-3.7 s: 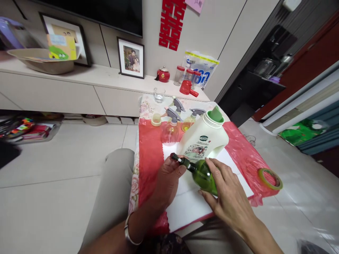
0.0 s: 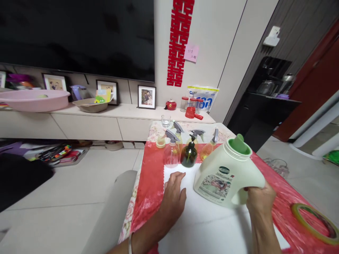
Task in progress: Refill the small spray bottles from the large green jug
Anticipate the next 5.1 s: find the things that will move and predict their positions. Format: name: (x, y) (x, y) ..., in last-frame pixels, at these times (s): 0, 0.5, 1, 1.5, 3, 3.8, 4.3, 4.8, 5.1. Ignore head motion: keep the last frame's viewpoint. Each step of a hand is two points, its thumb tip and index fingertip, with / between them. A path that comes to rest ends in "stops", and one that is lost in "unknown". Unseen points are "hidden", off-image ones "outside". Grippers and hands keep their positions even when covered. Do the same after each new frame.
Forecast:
left hand: (181, 191)/(186, 176) (180, 196)/(190, 189) (179, 196)/(190, 195) (178, 185)/(183, 180) (172, 178)/(172, 199) (173, 179)/(173, 201) stops
right hand: (247, 184)/(246, 182) (239, 183)/(242, 184) (249, 200)/(252, 189) (245, 204)/(245, 197) (195, 184)/(196, 207) (193, 183)/(195, 204) stops

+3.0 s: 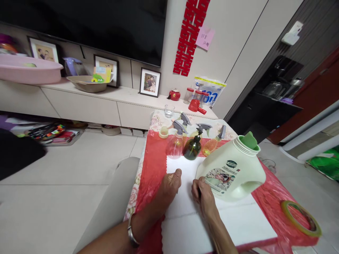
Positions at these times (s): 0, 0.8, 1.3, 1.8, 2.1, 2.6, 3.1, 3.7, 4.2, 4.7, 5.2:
dark green round bottle: (192, 148) (192, 148) (192, 148) (192, 148) (192, 148) (193, 149) (196, 142) (189, 168) (196, 199) (203, 203) (199, 196)
black pump head with tube: (199, 133) (199, 133) (199, 133) (199, 133) (199, 133) (200, 134) (198, 132) (190, 146) (192, 171) (194, 176) (193, 181)
left hand: (178, 169)/(176, 188) (178, 170)/(176, 190) (179, 171)/(176, 190) (180, 171)/(178, 190) (180, 171)/(177, 190) (194, 161)/(196, 147) (199, 141)/(194, 128) (198, 160)/(190, 137) (211, 203)/(201, 169) (205, 200)/(208, 176) (212, 209)/(207, 179)
right hand: (201, 177)/(198, 198) (198, 176)/(197, 194) (199, 176)/(197, 196) (199, 176)/(196, 195) (198, 176)/(196, 196) (279, 219)/(247, 203) (289, 219)/(259, 200) (221, 213)/(204, 195) (221, 225)/(192, 179) unknown

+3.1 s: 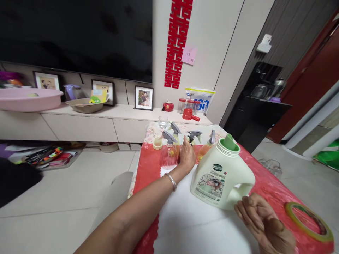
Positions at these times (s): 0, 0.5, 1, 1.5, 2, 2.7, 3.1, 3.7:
dark green round bottle: (191, 150) (182, 177) (188, 212) (193, 216) (192, 208) (204, 233) (207, 222) (185, 198)
black pump head with tube: (191, 139) (178, 154) (178, 179) (176, 183) (173, 187) (148, 162) (162, 171) (159, 174)
left hand: (191, 148)/(185, 136) (183, 167)/(176, 146) (188, 209)/(184, 176) (183, 207)/(191, 182) (189, 215)/(189, 186) (155, 161)/(151, 159) (169, 173)/(165, 173) (193, 209)/(176, 172)
right hand: (277, 220)/(250, 203) (213, 222)/(198, 205) (207, 234)/(183, 188) unknown

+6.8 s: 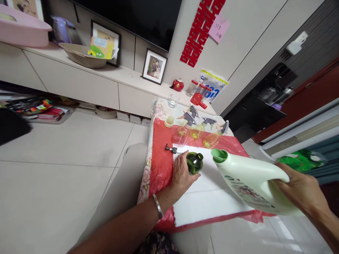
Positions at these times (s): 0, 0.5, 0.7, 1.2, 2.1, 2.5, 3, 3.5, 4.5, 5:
large pale green detergent jug: (255, 182) (251, 180) (252, 179) (251, 178) (250, 177) stops
right hand: (274, 177)/(269, 171) (269, 175)/(263, 168) (270, 175)/(264, 167) (269, 172)/(264, 166) (268, 170)/(264, 164) (268, 169)/(265, 163) stops

